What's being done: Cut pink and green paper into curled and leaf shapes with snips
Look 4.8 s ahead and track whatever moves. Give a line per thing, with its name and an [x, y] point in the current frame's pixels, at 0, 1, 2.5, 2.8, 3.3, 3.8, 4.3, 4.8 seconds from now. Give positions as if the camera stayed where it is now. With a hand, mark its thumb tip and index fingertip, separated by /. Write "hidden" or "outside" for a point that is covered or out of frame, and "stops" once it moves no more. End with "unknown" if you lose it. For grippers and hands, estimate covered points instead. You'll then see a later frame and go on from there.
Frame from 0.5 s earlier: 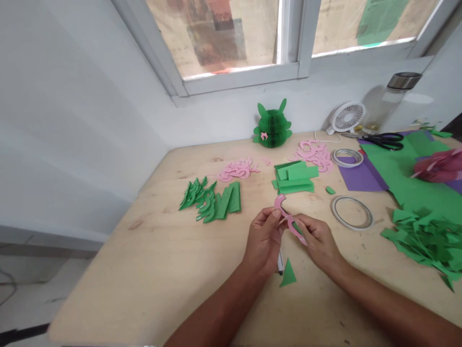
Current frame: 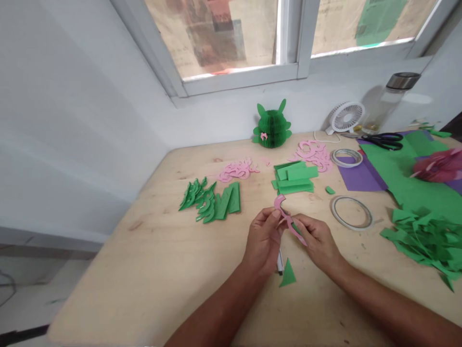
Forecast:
curled pink paper cutout: [289, 218] [289, 218] [291, 218] [290, 219] [289, 220] [290, 219] [293, 221] [302, 217]
small thread snips: [297, 227] [297, 228] [300, 226] [298, 228] [297, 228] [300, 226] [304, 228] [311, 223]
left hand: [282, 213]/[279, 213] [283, 214]/[279, 215] [283, 215]/[281, 214] [278, 213]/[278, 212] [278, 211]/[277, 213] [278, 213]/[276, 213] [281, 215]/[278, 215] [290, 214]/[289, 216]

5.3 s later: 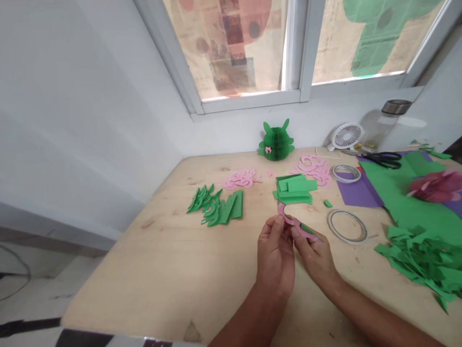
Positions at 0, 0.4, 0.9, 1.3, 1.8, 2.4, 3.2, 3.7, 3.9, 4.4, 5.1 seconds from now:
curled pink paper cutout: [294, 222] [290, 226] [290, 228] [289, 229] [291, 231] [291, 232] [293, 229] [298, 227] [299, 226] [299, 226] [295, 226]
small thread snips: [305, 228] [299, 234] [299, 236] [299, 239] [300, 241] [300, 240] [302, 237] [309, 232] [309, 232] [309, 231] [302, 226]
right hand: [291, 231]/[284, 238] [290, 232]/[286, 243] [290, 235]/[283, 243] [289, 237]/[285, 248] [290, 236]/[281, 242] [292, 233]/[280, 235] [291, 233]/[288, 246] [295, 232]/[285, 235] [294, 233]/[282, 230] [295, 233]/[284, 233] [299, 228]/[292, 234]

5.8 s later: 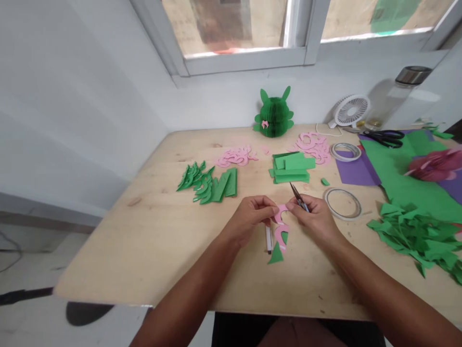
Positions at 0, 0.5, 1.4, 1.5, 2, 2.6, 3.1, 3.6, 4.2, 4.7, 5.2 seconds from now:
curled pink paper cutout: [280, 224] [278, 222] [260, 211] stops
small thread snips: [299, 198] [298, 197] [283, 210] [283, 210] [283, 211] [282, 211] [282, 210] [281, 210] [278, 213] stops
left hand: [282, 210]/[278, 214] [281, 211]/[278, 215] [263, 200]/[259, 204] [263, 202]/[260, 204] [264, 204]/[260, 206] stops
right hand: [285, 205]/[289, 211] [285, 203]/[289, 210] [281, 205]/[281, 224] [281, 205]/[280, 223] [280, 207]/[281, 225] [280, 207]/[281, 225] [279, 208]/[282, 225] [280, 208]/[282, 224] [277, 213]/[280, 228] stops

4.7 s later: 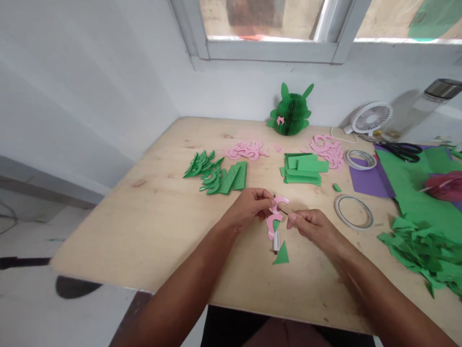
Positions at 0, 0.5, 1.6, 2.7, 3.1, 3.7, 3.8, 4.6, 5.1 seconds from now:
curled pink paper cutout: [274, 214] [274, 213] [281, 220] [282, 217] [281, 217] [281, 218] [281, 218] [283, 209] [284, 211]
small thread snips: [288, 214] [287, 214] [307, 202] [312, 202] [310, 202] [310, 202] [310, 202] [303, 210] [304, 211]
left hand: [279, 205]/[275, 207] [280, 205]/[275, 207] [288, 211]/[282, 214] [290, 216]/[286, 218] [291, 211]/[287, 214] [290, 210]/[285, 216] [290, 210]/[285, 215] [287, 200]/[285, 204] [287, 202]/[283, 207]
right hand: [287, 216]/[288, 232] [288, 215]/[289, 231] [293, 207]/[294, 211] [295, 207]/[299, 212] [294, 207]/[297, 212] [294, 207]/[297, 213] [294, 208]/[297, 213] [289, 212]/[288, 218] [289, 215]/[290, 221]

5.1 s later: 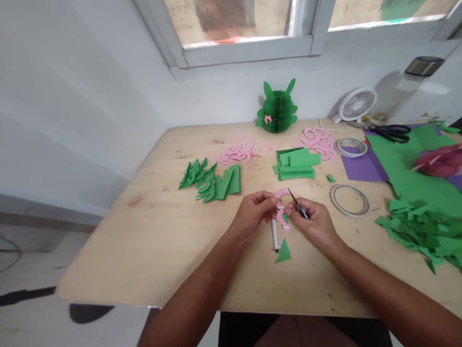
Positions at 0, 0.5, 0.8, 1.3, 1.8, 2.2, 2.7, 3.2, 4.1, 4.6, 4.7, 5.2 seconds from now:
curled pink paper cutout: [279, 208] [280, 209] [280, 208] [280, 208] [279, 208] [280, 210] [283, 213] [283, 213] [284, 214] [275, 205] [272, 203] [268, 200]
small thread snips: [299, 205] [298, 204] [298, 204] [298, 204] [298, 203] [307, 197] [308, 196] [309, 196] [311, 195] [306, 190] [307, 195] [288, 210]
left hand: [281, 200]/[278, 204] [281, 202]/[276, 207] [282, 203]/[276, 207] [283, 201]/[277, 208] [283, 201]/[278, 208] [283, 201]/[279, 209] [286, 206]/[281, 212] [286, 206]/[283, 212] [291, 215]/[284, 219] [283, 207]/[277, 211] [280, 204]/[274, 209] [273, 201]/[267, 206]
right hand: [285, 211]/[287, 217] [285, 211]/[287, 217] [285, 211]/[286, 217] [285, 211]/[287, 217] [285, 210]/[286, 216] [292, 201]/[292, 206] [292, 200]/[295, 205] [294, 201]/[295, 207] [295, 200]/[297, 207] [302, 193]/[293, 198] [307, 189]/[294, 199] [290, 210]/[291, 225]

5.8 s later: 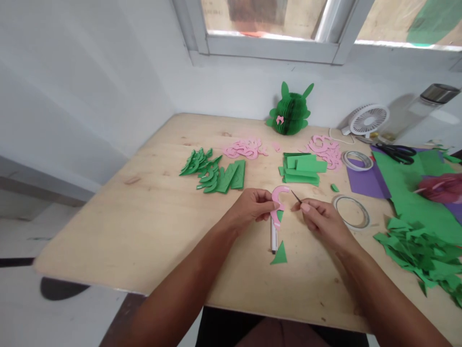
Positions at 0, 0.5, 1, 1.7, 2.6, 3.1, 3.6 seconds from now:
curled pink paper cutout: [276, 204] [280, 209] [280, 209] stops
small thread snips: [300, 201] [303, 214] [302, 215] [305, 209] [302, 212] [302, 212] [309, 208]
left hand: [282, 205]/[275, 210] [288, 210]/[281, 215] stops
right hand: [300, 205]/[292, 216] [291, 216]/[284, 208] [289, 217]/[282, 209] [294, 210]/[289, 214] [290, 213]/[293, 224] [290, 213]/[292, 224] [296, 208]/[294, 214]

